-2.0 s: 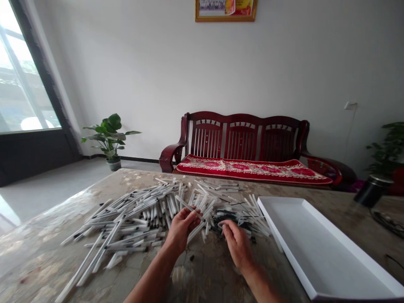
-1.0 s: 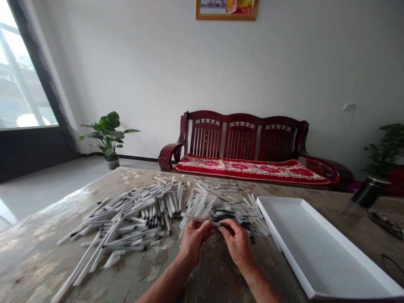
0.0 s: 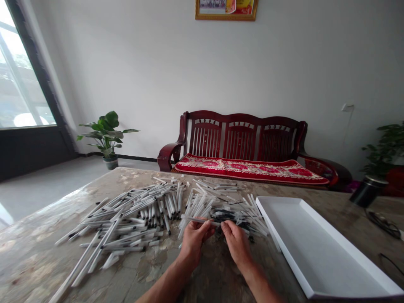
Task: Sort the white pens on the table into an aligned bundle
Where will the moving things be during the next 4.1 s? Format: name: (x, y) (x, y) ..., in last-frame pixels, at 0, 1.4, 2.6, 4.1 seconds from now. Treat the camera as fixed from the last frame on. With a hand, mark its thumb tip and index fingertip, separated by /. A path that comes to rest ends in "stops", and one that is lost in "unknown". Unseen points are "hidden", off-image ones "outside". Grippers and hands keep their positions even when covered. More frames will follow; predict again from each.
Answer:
white pen with black tip: (201, 221) (191, 218) hidden hidden
left hand: (212, 221)/(206, 222) (207, 218)/(203, 220) (195, 211)/(192, 199) (166, 212)/(169, 208)
right hand: (223, 222)/(220, 232) (243, 214)/(240, 211) (225, 225)/(220, 224) (224, 227)/(218, 226)

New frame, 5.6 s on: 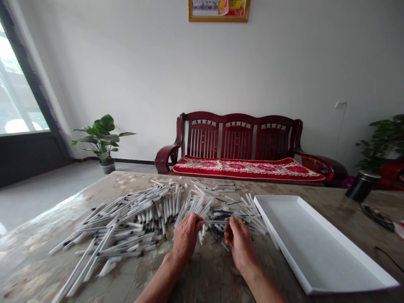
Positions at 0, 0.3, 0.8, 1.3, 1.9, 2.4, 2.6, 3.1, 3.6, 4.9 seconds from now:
white pen with black tip: (215, 222) (215, 222) (215, 221) (214, 222) (214, 221) (214, 222) (214, 226) (224, 218) (223, 218) (215, 223)
left hand: (200, 220)/(200, 227) (199, 219)/(198, 230) (195, 215)/(195, 232) (195, 216)/(195, 232) (195, 215)/(195, 231) (197, 216)/(197, 232) (198, 217)/(199, 232) (200, 218)/(203, 222) (199, 217)/(203, 220) (209, 228)/(212, 219)
right hand: (231, 217)/(227, 221) (230, 218)/(226, 221) (228, 214)/(226, 227) (224, 220)/(225, 228) (225, 222)/(224, 220) (225, 220)/(223, 216) (223, 221)/(223, 230) (232, 220)/(228, 217) (231, 219)/(227, 218) (225, 221)/(221, 221)

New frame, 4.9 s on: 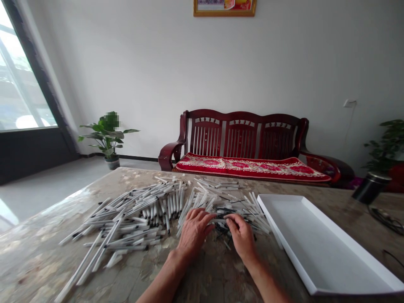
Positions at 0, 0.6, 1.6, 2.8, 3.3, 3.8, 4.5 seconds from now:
white pen with black tip: hidden hidden hidden (207, 218) (201, 216) (208, 217) (223, 219)
left hand: (213, 225)/(216, 216) (170, 217)/(172, 205) (166, 219)/(168, 212) (209, 217)/(206, 217) (207, 215)/(203, 217) (208, 214)/(203, 216) (220, 231)/(221, 238)
right hand: (228, 219)/(224, 219) (231, 219)/(227, 216) (240, 223)/(232, 217) (224, 217)/(223, 226) (229, 217)/(227, 216) (230, 215)/(228, 222) (231, 215)/(225, 218)

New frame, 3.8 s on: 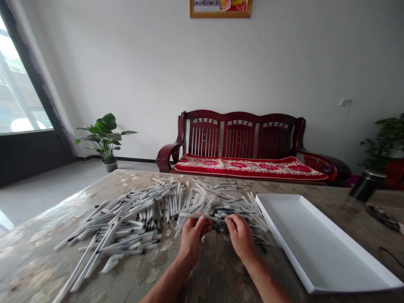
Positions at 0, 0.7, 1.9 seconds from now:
white pen with black tip: (206, 218) (221, 220) (221, 226)
left hand: (205, 215)/(201, 217) (218, 232)/(220, 239) (219, 233)/(220, 239)

